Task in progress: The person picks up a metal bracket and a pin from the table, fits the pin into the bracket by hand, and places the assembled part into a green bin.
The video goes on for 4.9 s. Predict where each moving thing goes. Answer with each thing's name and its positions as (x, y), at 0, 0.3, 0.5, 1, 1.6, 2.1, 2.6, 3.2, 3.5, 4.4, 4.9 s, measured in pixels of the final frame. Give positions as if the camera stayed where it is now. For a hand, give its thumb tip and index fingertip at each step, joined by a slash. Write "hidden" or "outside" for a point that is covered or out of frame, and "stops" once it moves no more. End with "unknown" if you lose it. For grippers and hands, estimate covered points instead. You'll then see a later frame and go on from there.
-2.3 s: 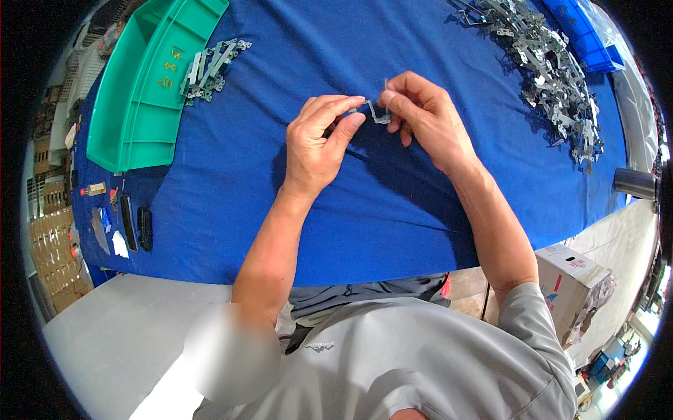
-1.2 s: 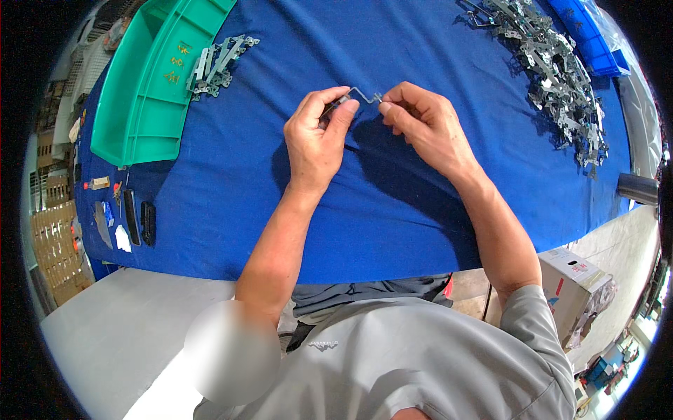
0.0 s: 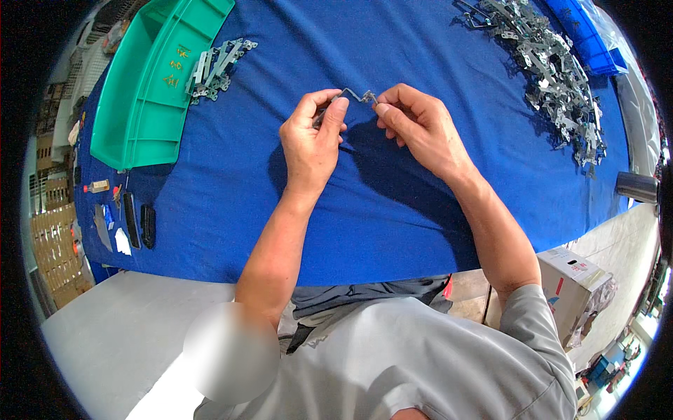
bent silver metal bracket: (343, 94) (342, 97) (345, 103) (359, 108) (342, 97) (348, 103) (345, 93) (347, 101) (352, 105) (343, 100) (353, 106)
thin metal pin: (375, 104) (377, 106) (381, 104) (385, 97) (374, 105) (380, 103) (391, 91) (381, 102) stops
left hand: (343, 98)/(341, 94) (349, 103)/(344, 94) (356, 108)/(347, 96) (366, 115)/(360, 101) (348, 101)/(344, 97) (357, 110)/(349, 100) (347, 101)/(343, 97) (354, 108)/(345, 97) (360, 113)/(351, 101) (351, 104)/(344, 98) (360, 113)/(353, 101)
right hand: (379, 108)/(378, 111) (379, 108)/(382, 109) (382, 108)/(389, 107) (388, 98)/(391, 95) (379, 108)/(378, 108) (381, 108)/(384, 101) (391, 95)/(387, 99) (382, 109)/(385, 106) (380, 107)/(382, 100) (380, 107)/(381, 109) (382, 108)/(384, 103)

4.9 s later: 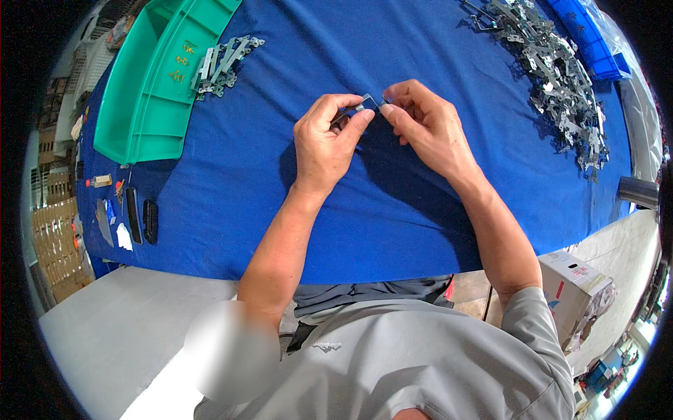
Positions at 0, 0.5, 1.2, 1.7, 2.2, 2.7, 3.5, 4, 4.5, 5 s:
bent silver metal bracket: (360, 105) (349, 94) (358, 104) (365, 103) (351, 97) (344, 110) (356, 100) (371, 105) (379, 112) (354, 95)
thin metal pin: (384, 101) (381, 104) (387, 102) (409, 87) (388, 94) (380, 103) (381, 107) (388, 106) (388, 102) (381, 105)
left hand: (367, 112)/(360, 100) (354, 101)/(347, 95) (368, 113)/(357, 101) (368, 111)/(365, 97) (336, 102)/(334, 76) (337, 99)/(341, 80) (348, 102)/(354, 89) (355, 105)/(364, 91) (364, 111)/(371, 102) (343, 98)/(349, 88)
right hand: (388, 108)/(391, 103) (387, 106)/(384, 108) (389, 106)/(391, 100) (410, 90)/(409, 89) (390, 103)/(389, 102) (386, 111)/(386, 108) (386, 113)/(388, 111) (390, 111)/(385, 104) (390, 101)/(386, 108) (384, 110)/(384, 114)

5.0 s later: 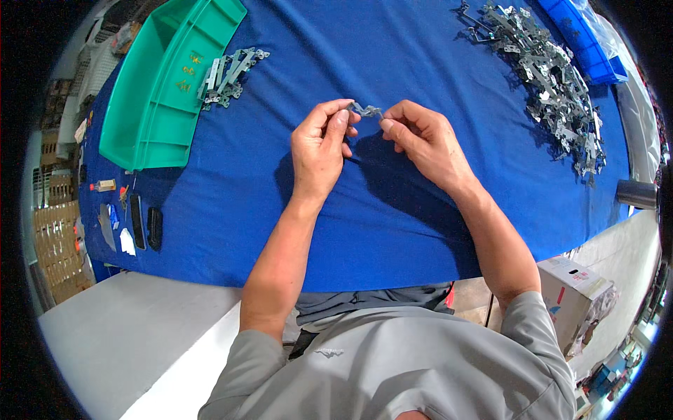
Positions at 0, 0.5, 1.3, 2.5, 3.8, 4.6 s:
bent silver metal bracket: (355, 108) (374, 119) (358, 108) (356, 106) (355, 105) (382, 122)
left hand: (345, 111)/(350, 101) (359, 121)/(365, 110) (345, 111)/(351, 100) (342, 109)/(350, 99) (343, 110)/(350, 98) (364, 123)/(372, 112)
right hand: (385, 123)/(385, 127) (392, 115)/(386, 117) (385, 123)/(385, 126) (385, 122)/(385, 125) (387, 119)/(385, 125) (395, 113)/(385, 116)

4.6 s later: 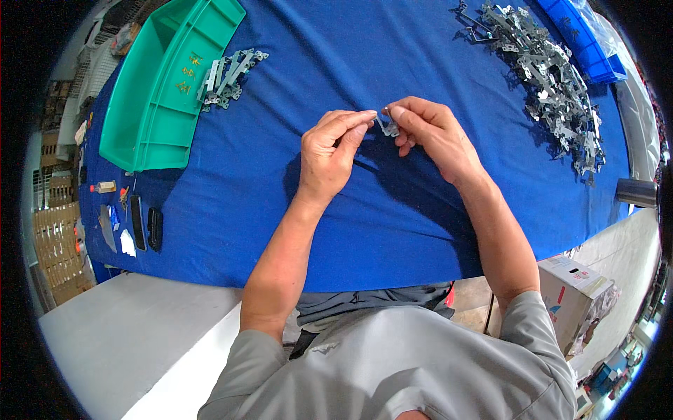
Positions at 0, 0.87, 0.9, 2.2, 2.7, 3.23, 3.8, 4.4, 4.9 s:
bent silver metal bracket: (380, 123) (361, 108) (364, 110) (361, 108) (379, 124) (353, 105) (362, 108) (378, 122) (356, 106)
left hand: (362, 124)/(370, 113) (346, 113)/(354, 103) (347, 115)/(356, 104) (347, 114)/(355, 103) (362, 123)/(371, 115) (342, 110)/(348, 99) (347, 113)/(354, 103) (361, 122)/(370, 113) (347, 114)/(355, 103)

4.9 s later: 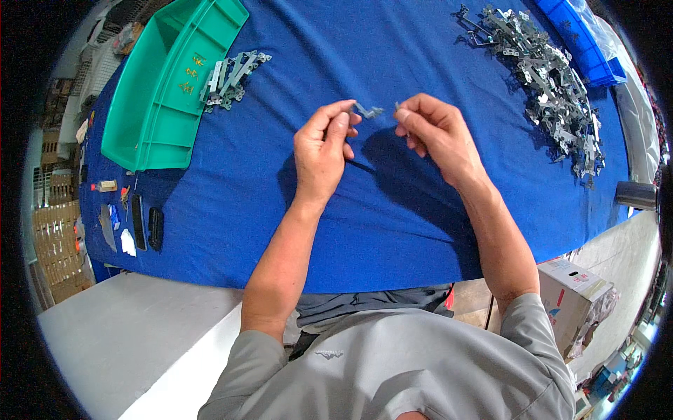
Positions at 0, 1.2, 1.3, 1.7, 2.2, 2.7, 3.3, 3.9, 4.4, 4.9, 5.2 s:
bent silver metal bracket: (359, 108) (385, 130) (369, 114) (367, 111) (369, 115) (379, 121) (364, 111) (377, 119) (365, 110) (370, 114) (377, 118)
thin metal pin: (397, 110) (405, 118) (407, 108) (385, 120) (387, 122) (392, 117) (384, 125) (388, 122) (389, 135) (389, 124) (388, 119)
left hand: (350, 117)/(358, 106) (367, 128)/(378, 121) (355, 119)/(364, 109) (351, 115)/(359, 104) (354, 119)/(359, 107) (364, 123)/(370, 113) (349, 115)/(357, 103) (362, 122)/(367, 111) (349, 114)/(355, 104) (357, 119)/(362, 107) (362, 122)/(368, 110)
right hand: (399, 111)/(394, 119) (402, 109)/(394, 113) (404, 106)/(397, 111) (386, 124)/(386, 127) (389, 127)/(392, 126) (394, 121)/(393, 119) (387, 127)/(386, 129) (391, 124)/(391, 116) (388, 126)/(385, 131) (390, 124)/(393, 120) (391, 125)/(392, 117)

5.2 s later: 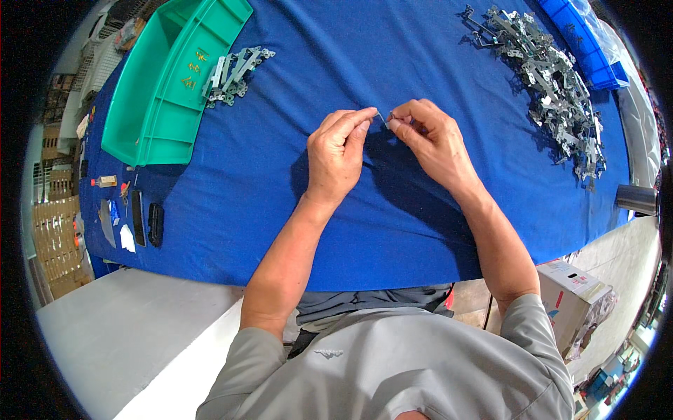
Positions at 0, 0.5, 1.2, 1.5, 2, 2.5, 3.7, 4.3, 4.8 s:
bent silver metal bracket: (381, 117) (368, 108) (370, 109) (373, 112) (382, 117) (369, 108) (369, 109) (375, 114) (369, 109)
thin metal pin: (391, 118) (386, 123) (390, 124) (391, 122) (392, 116) (395, 132) (392, 129) (388, 122) (398, 131)
left hand: (365, 120)/(372, 109) (353, 112)/(360, 101) (355, 115)/(361, 105) (357, 116)/(363, 106) (367, 121)/(373, 110) (354, 114)/(359, 101) (353, 114)/(360, 102) (361, 118)/(366, 107) (354, 114)/(360, 103)
right hand: (394, 123)/(395, 116) (388, 126)/(386, 130) (391, 128)/(392, 128) (391, 126)/(396, 126) (395, 122)/(397, 115) (392, 125)/(390, 131) (393, 125)/(391, 131) (393, 125)/(393, 121) (395, 120)/(392, 127)

